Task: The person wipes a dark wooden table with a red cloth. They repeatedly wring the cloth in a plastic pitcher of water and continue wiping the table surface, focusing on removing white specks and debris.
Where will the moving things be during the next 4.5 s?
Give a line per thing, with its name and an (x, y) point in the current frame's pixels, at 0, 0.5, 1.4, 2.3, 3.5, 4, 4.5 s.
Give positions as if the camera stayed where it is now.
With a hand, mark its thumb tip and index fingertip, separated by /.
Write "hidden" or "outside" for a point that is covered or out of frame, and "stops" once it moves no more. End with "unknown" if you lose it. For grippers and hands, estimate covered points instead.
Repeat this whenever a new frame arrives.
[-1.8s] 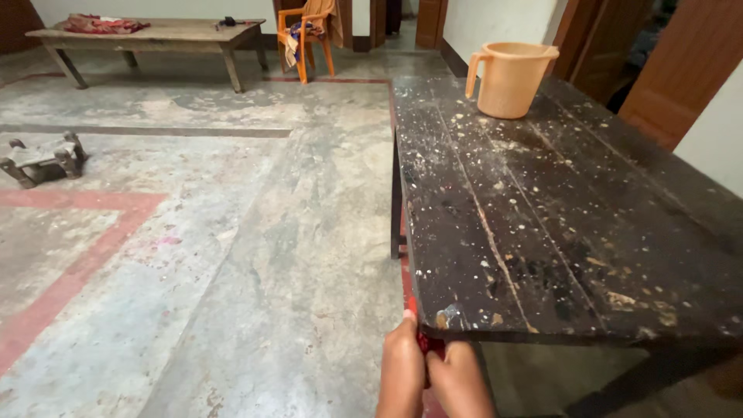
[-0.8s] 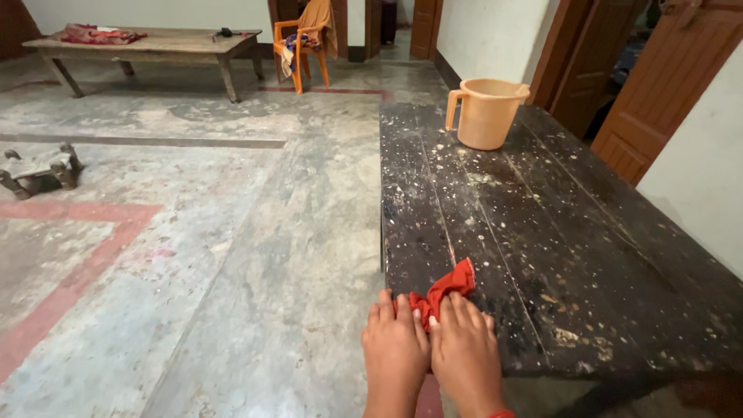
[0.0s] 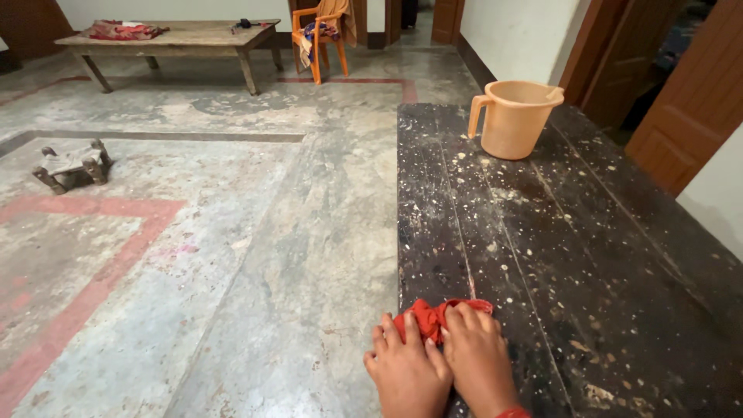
red cloth: (434, 318) (435, 309) (466, 323) (633, 237) (574, 150) (543, 212) (661, 257)
left hand: (430, 345)/(405, 310) (432, 343)/(408, 314) (462, 354)/(437, 291) (604, 154)/(607, 140) outside (371, 60)/(372, 58) (562, 274)/(543, 190)
right hand: (445, 330)/(450, 311) (445, 320)/(449, 297) (494, 317)/(489, 301) (719, 169)/(672, 158) outside/(740, 86) outside outside

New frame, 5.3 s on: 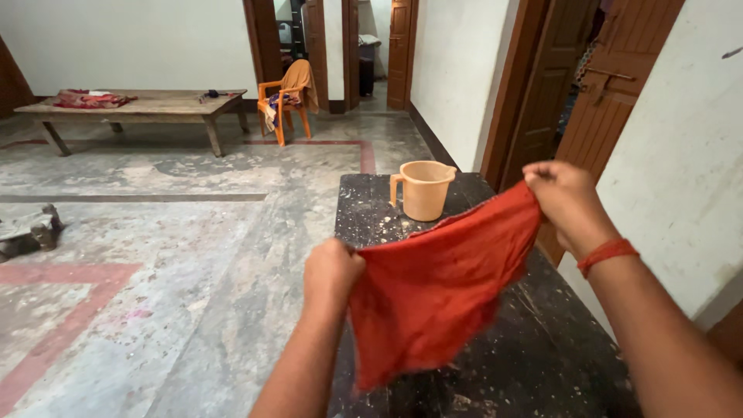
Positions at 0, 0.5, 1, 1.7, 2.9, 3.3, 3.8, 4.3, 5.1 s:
red cloth: (434, 288) (435, 292) (418, 264) (406, 315) (419, 296) (417, 297) (410, 274) (408, 268) (371, 270)
left hand: (350, 257)/(353, 254) (348, 258)/(354, 253) (349, 233)/(355, 229) (381, 325)/(358, 307) (412, 310)/(390, 290) (415, 315)/(398, 292) (406, 284)/(392, 265) (403, 282)/(390, 264) (368, 286)/(353, 267)
right hand: (529, 175)/(523, 171) (524, 221)/(518, 222) (514, 205)/(511, 203) (439, 306)/(453, 298) (435, 305)/(435, 284) (428, 308)/(425, 286) (419, 278)/(419, 262) (419, 284)/(419, 266) (379, 281)/(379, 262)

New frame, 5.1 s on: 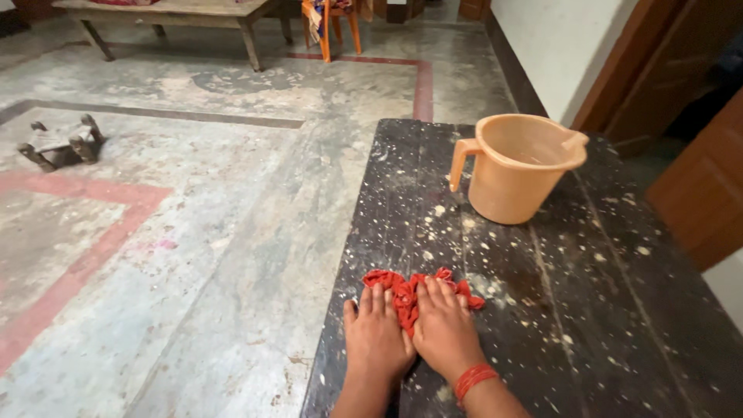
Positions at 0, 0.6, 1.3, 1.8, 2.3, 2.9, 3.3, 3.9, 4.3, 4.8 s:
red cloth: (410, 297) (400, 245) (399, 284) (409, 309) (415, 290) (416, 282) (415, 278) (423, 268) (424, 271) (418, 275)
left hand: (402, 328)/(383, 289) (391, 267)/(374, 239) (390, 306)/(372, 272) (400, 344)/(379, 302) (396, 318)/(390, 280) (397, 305)/(395, 268) (397, 302)/(393, 265) (406, 287)/(403, 251) (403, 285)/(404, 252) (398, 292)/(398, 256)
right hand: (421, 318)/(424, 284) (413, 259)/(418, 235) (411, 304)/(420, 272) (425, 330)/(430, 294) (422, 313)/(437, 284) (421, 306)/(440, 279) (421, 298)/(437, 274) (429, 283)/(447, 262) (428, 291)/(450, 269) (422, 298)/(443, 276)

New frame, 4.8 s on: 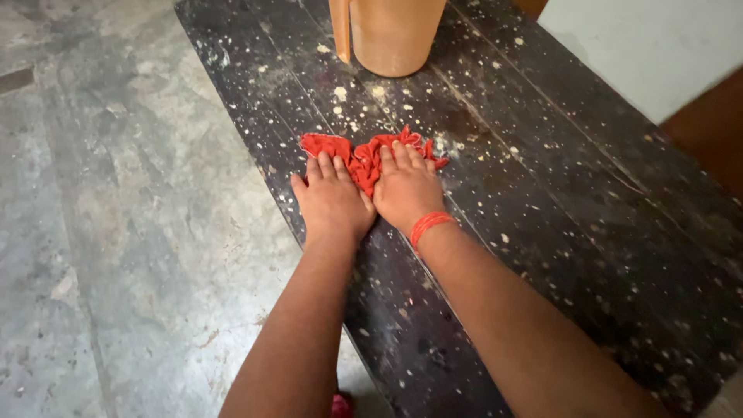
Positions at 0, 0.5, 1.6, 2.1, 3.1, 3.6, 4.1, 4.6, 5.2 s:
red cloth: (366, 163) (360, 158) (353, 159) (361, 150) (465, 159) (442, 154) stops
peach plastic pitcher: (396, 28) (396, 28) (396, 28) (396, 28) (396, 28) (396, 28) (413, 3) outside (696, 136)
left hand: (360, 190)/(334, 155) (355, 192)/(332, 159) (350, 190)/(323, 157) (355, 180)/(329, 149) (458, 195)/(439, 157) (407, 53)/outside outside outside (659, 104)/(670, 102)
right hand: (383, 181)/(388, 149) (376, 172)/(378, 140) (370, 175)/(371, 142) (377, 165)/(379, 135) (480, 177)/(484, 148) (474, 54)/(497, 41) outside (503, 3)/outside outside

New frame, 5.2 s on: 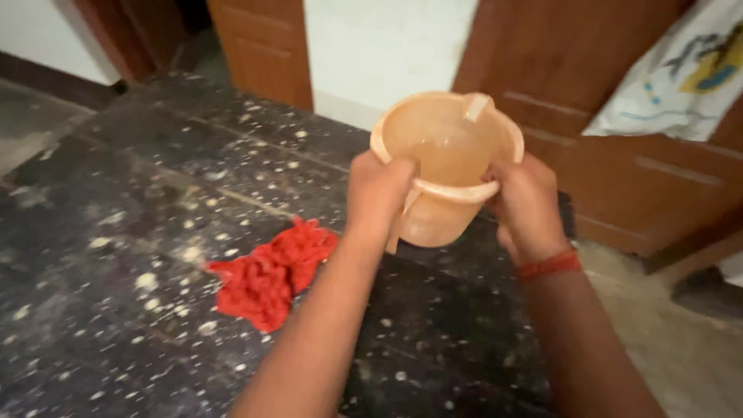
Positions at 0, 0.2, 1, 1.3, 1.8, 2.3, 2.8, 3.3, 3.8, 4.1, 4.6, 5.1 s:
red cloth: (272, 274) (272, 274) (272, 274) (279, 246) (287, 242) (284, 247) (406, 159) (558, 125) (509, 230) (505, 236) (526, 199) (555, 149)
peach plastic pitcher: (445, 168) (486, 194) (497, 214) stops
left hand: (407, 165)/(414, 155) (453, 187)/(456, 175) (412, 187)/(383, 172) (287, 245)/(279, 246) (290, 254)/(276, 241) (303, 267)/(280, 230) (385, 162)/(389, 150) (544, 133)/(518, 112) (485, 208)/(475, 194) (485, 211)/(473, 202) (469, 201)/(468, 200) (517, 135)/(529, 147)
right hand: (492, 168)/(486, 162) (532, 200)/(530, 189) (445, 202)/(453, 150) (304, 253)/(304, 247) (298, 252)/(304, 226) (309, 252)/(315, 242) (428, 135)/(428, 129) (576, 114)/(551, 100) (479, 211)/(465, 190) (475, 215)/(466, 216) (476, 230)/(465, 219) (573, 86)/(553, 112)

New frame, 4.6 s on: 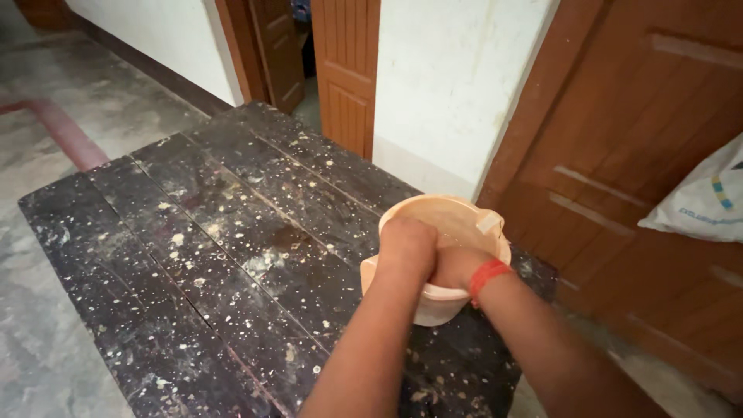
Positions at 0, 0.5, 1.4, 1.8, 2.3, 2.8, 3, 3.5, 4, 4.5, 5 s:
red cloth: (441, 245) (457, 203) (457, 216) (440, 198) (448, 257) (449, 197) (463, 199) (456, 172) (441, 239) (444, 236) (447, 233)
left hand: (421, 247)/(423, 247) (441, 192)/(459, 206) (434, 202)/(440, 206) (428, 189)/(452, 195) (430, 194)/(444, 214) (425, 175)/(436, 200) (444, 177)/(436, 182) (429, 162)/(452, 165) (431, 196)/(447, 210) (431, 177)/(458, 185) (439, 183)/(451, 214)
right hand: (423, 275)/(421, 264) (474, 158)/(462, 177) (456, 188)/(454, 192) (448, 177)/(433, 187) (452, 193)/(445, 179) (458, 176)/(432, 191) (457, 171)/(437, 175) (444, 162)/(440, 163) (446, 186)/(443, 198) (450, 172)/(444, 189) (451, 180)/(440, 205)

